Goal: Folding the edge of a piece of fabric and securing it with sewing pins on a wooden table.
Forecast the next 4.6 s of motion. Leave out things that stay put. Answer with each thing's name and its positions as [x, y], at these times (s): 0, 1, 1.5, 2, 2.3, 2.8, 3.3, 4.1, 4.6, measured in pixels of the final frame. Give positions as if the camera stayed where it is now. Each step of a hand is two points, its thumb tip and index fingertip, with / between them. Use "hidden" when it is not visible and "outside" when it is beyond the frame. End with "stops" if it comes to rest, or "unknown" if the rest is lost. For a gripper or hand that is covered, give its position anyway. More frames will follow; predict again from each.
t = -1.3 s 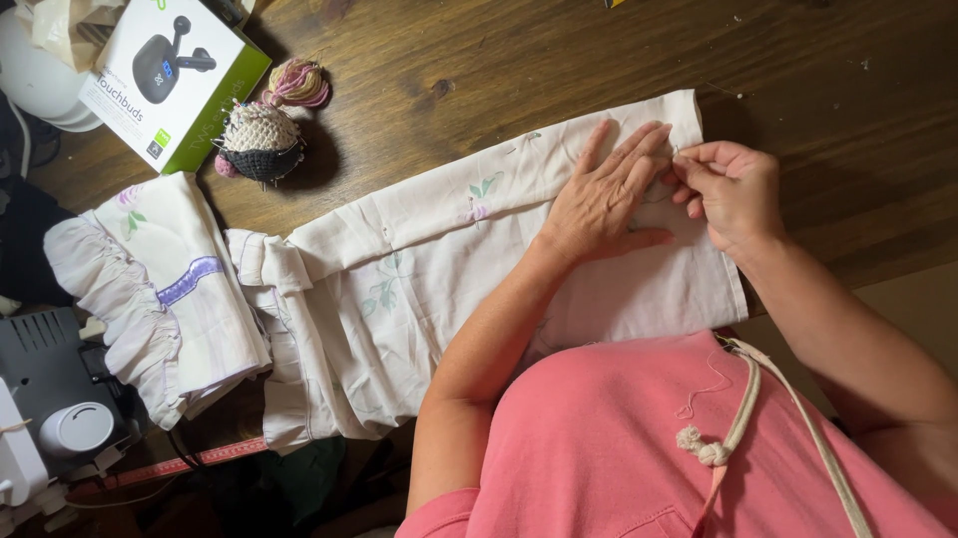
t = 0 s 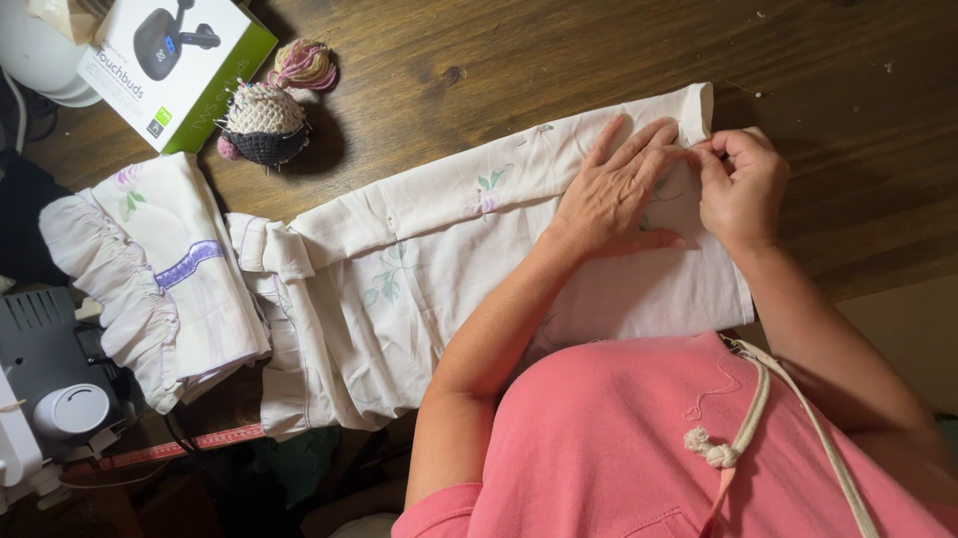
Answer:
sewing pin: hidden hidden hidden [622, 169] [596, 186] [579, 200] [588, 198] [579, 194] [574, 193]
left hand: [682, 242]/[683, 147] [605, 193]/[616, 137] [547, 197]/[548, 168] [536, 184]/[545, 185] [575, 238]/[582, 182] [584, 255]/[584, 189] [581, 252]/[582, 193] [586, 255]/[564, 200] [584, 264]/[563, 203]
right hand: [705, 146]/[702, 150] [743, 102]/[764, 84] [647, 154]/[655, 147] [627, 160]/[626, 155] [606, 187]/[606, 185] [585, 194]/[594, 190] [588, 207]/[600, 206] [586, 199]/[590, 206] [574, 197]/[582, 194]

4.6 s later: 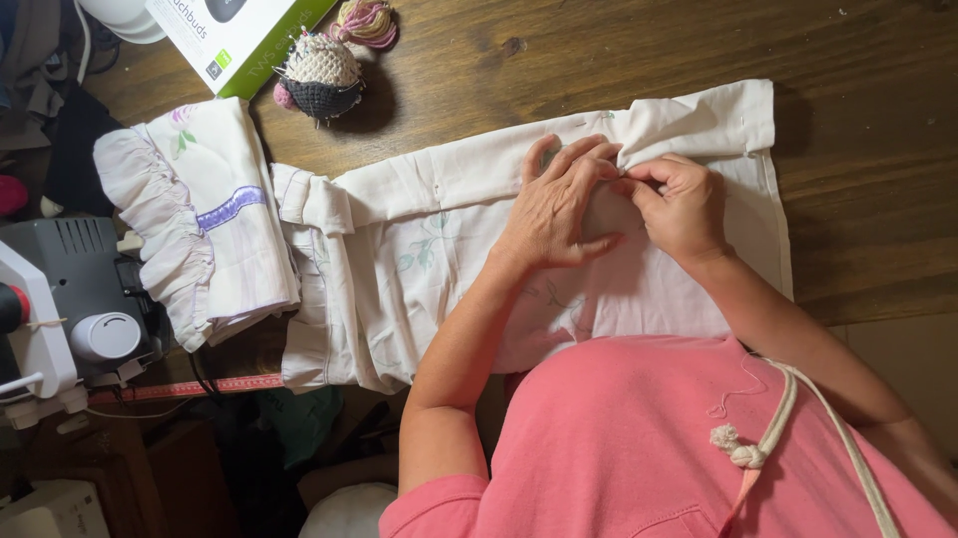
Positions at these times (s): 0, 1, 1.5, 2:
white floral fabric: [536, 239] [509, 244] [479, 269] [460, 265]
left hand: [622, 247]/[608, 183] [636, 236]/[613, 147] [507, 248]/[476, 223] [519, 278]/[471, 231]
right hand: [617, 180]/[626, 178] outside unknown

